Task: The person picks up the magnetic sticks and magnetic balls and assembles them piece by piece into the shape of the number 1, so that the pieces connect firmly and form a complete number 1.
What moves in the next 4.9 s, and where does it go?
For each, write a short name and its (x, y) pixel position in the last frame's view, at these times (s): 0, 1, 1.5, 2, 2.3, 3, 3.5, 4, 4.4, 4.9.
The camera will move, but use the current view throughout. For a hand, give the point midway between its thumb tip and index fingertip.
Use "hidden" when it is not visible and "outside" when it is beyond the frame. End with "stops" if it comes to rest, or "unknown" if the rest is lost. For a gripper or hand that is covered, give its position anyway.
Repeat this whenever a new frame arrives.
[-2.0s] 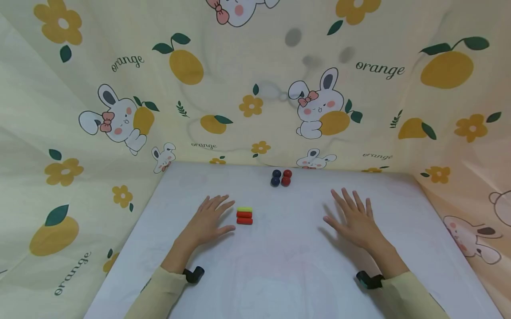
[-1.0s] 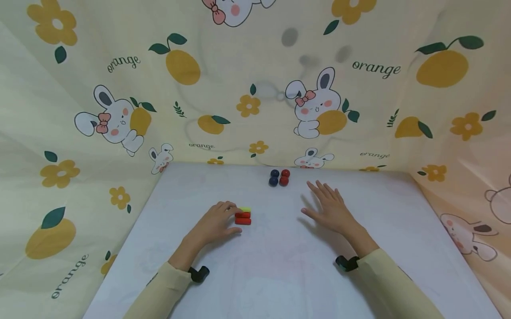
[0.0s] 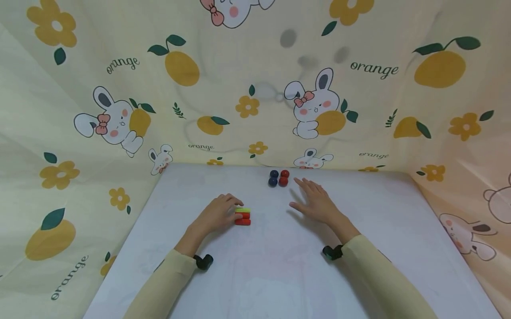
yellow magnetic stick: (243, 210) (243, 210) (243, 210) (243, 210) (245, 210) (245, 208) (245, 204) (249, 201) (255, 203) (264, 205)
left hand: (247, 211) (248, 209) (248, 209) (248, 209) (248, 210) (248, 209) (249, 206) (253, 204) (259, 205) (269, 208)

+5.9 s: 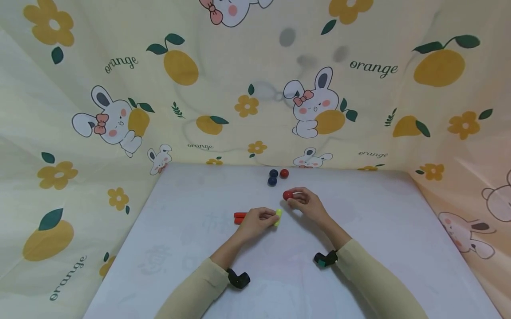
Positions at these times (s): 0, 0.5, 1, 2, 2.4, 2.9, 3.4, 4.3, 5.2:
yellow magnetic stick: (278, 217) (284, 217) (285, 214) stops
left hand: (282, 216) (288, 216) (290, 213) (291, 211) (290, 211) (290, 211) (290, 210) (284, 205) (275, 186)

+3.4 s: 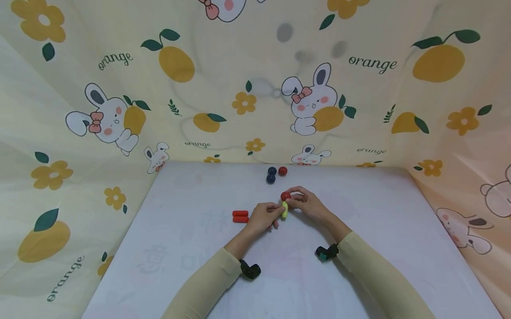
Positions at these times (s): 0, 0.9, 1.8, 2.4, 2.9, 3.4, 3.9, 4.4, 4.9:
left hand: (288, 208) (282, 202) (274, 184) (274, 179) stops

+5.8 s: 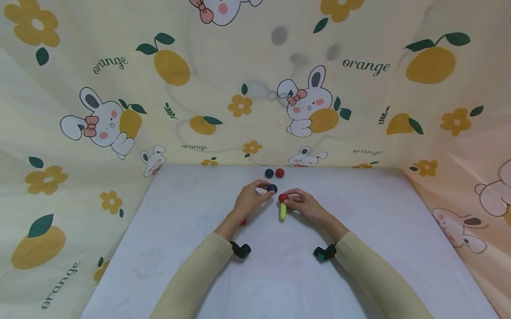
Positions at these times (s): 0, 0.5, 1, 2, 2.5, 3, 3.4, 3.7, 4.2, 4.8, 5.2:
dark blue magnetic ball: (272, 189) (272, 200) (276, 213) (278, 226) (280, 225) (281, 225) (281, 224) stops
left hand: (277, 188) (277, 199) (281, 213) (283, 226) (285, 224) (286, 225) (286, 224) stops

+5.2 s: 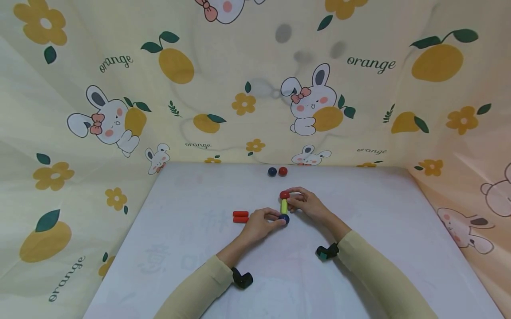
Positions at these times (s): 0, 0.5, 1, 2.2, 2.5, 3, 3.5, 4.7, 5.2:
left hand: (288, 219) (287, 218) (286, 217) (286, 216) (286, 215) (286, 215) (287, 215) (281, 212) (264, 203)
right hand: (292, 194) (292, 196) (293, 199) (292, 214) stops

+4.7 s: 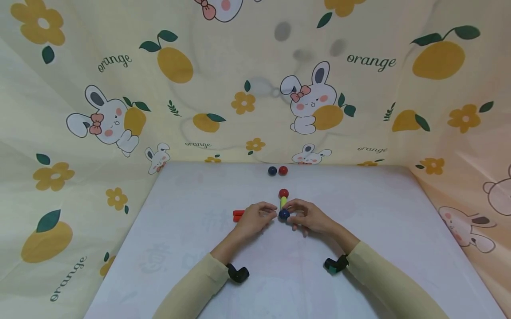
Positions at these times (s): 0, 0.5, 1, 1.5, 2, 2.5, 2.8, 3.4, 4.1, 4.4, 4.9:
red magnetic stick: (239, 213) (239, 213) (239, 213) (239, 213) (239, 213) (243, 213) (243, 213) (248, 209) (256, 211) (260, 213) (267, 218)
left hand: (282, 211) (264, 202) (249, 200) (244, 200) (247, 211) (247, 213) (247, 213) (252, 209) (261, 212) (264, 215) (271, 220)

